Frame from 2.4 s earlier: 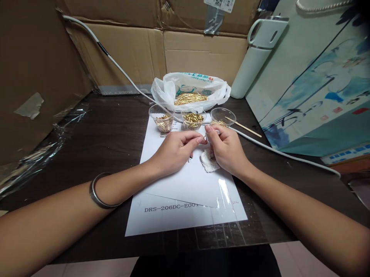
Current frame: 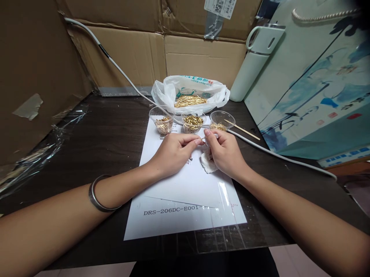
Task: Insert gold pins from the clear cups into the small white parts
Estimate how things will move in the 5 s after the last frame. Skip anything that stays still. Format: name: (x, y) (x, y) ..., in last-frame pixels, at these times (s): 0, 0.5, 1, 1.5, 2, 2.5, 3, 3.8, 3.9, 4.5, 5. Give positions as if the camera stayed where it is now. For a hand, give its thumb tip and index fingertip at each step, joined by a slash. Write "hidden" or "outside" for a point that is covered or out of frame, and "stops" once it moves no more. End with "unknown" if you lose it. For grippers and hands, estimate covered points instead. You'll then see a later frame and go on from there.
left hand: (203, 141)/(201, 153) (202, 141)/(203, 150) (202, 141)/(206, 147) (202, 141)/(206, 145) (201, 142)/(206, 147) (201, 141)/(206, 146) (202, 142)/(204, 151) (200, 142)/(201, 153) (200, 142)/(201, 153) (201, 142)/(203, 150) (201, 142)/(205, 147)

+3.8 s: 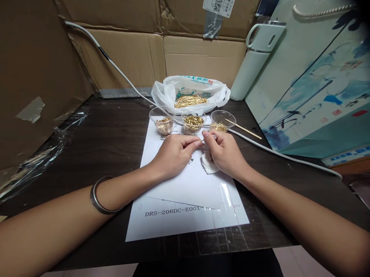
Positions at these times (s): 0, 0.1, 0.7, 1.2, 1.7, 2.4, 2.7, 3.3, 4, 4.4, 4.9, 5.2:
left hand: (201, 142)/(202, 153) (201, 142)/(202, 153) (202, 142)/(204, 151) (202, 142)/(206, 147) (202, 142)/(207, 147) (203, 141)/(208, 145) (203, 142)/(207, 148) (202, 143)/(205, 152) (203, 142)/(206, 148) (201, 141)/(204, 147) (203, 142)/(204, 149) (207, 142)/(209, 148)

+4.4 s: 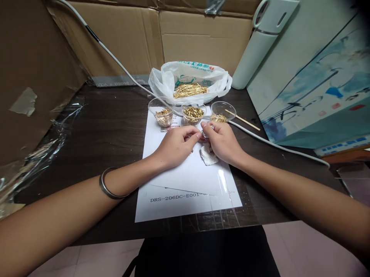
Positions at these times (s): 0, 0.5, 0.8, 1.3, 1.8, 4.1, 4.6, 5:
blank white paper sheet: (184, 172) (184, 172) (184, 173) (182, 175) (184, 180) stops
small silver metal tool: (204, 132) (206, 135) (207, 137) (209, 140) (213, 146) (209, 139) stops
thin gold pin: (202, 135) (203, 134) (205, 136) (204, 141) (209, 147) (205, 143) stops
left hand: (201, 134)/(203, 140) (203, 135)/(204, 142) (206, 136)/(208, 141) (204, 141)/(206, 147) (209, 146)/(210, 152) (205, 139)/(202, 150) stops
right hand: (202, 122)/(210, 139) (206, 126)/(208, 141) (208, 130)/(211, 143) (207, 138)/(209, 148) (212, 144)/(214, 154) unknown

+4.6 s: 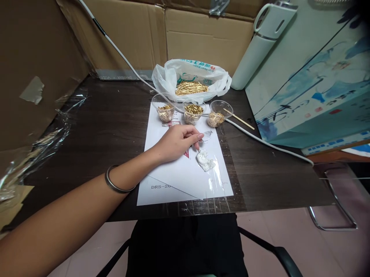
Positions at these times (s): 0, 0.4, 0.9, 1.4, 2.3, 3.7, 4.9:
small silver metal tool: (207, 135) (207, 135) (206, 131) (205, 128) (206, 127) (209, 128) (216, 125)
thin gold pin: (203, 138) (203, 136) (202, 133) (201, 129) (201, 130) (202, 131) (199, 127)
left hand: (204, 135)/(201, 144) (204, 133)/(201, 144) (199, 127)/(198, 138) (203, 129)/(200, 139) (202, 131)/(201, 136) (201, 133)/(201, 141) (197, 131)/(197, 134)

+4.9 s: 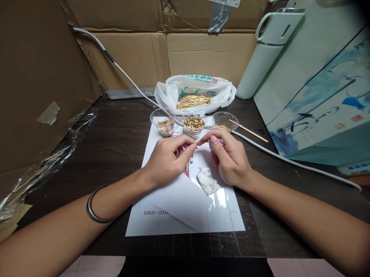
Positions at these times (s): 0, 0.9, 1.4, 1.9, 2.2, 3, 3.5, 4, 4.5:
blank white paper sheet: (177, 194) (177, 194) (177, 194) (179, 180) (180, 172) (183, 168) stops
thin gold pin: hidden hidden hidden hidden hidden (207, 146) (201, 154) stops
left hand: (196, 148)/(197, 150) (204, 183)/(199, 198) (194, 163)/(185, 170) (178, 133)/(176, 141) (176, 132)/(176, 141) (193, 149)/(189, 161) (195, 150)/(195, 158) (199, 154)/(196, 164) (198, 152)/(196, 163)

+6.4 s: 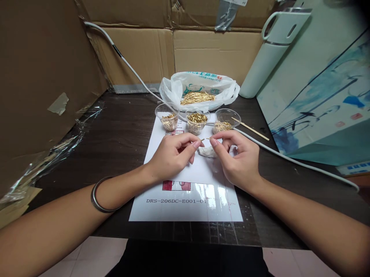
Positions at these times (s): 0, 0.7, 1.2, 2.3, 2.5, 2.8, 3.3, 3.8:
thin gold pin: (205, 139) (207, 143) (205, 152) (204, 156) stops
left hand: (201, 145)/(202, 150) (203, 148)/(207, 149) (204, 155)/(205, 155) (203, 159)/(202, 157) (203, 156)/(202, 157) (199, 144)/(198, 153) (200, 158)/(204, 153) (204, 159)/(205, 161)
right hand: (213, 142)/(212, 141) (212, 144)/(211, 143) (210, 155)/(207, 153) (211, 160)/(207, 158) stops

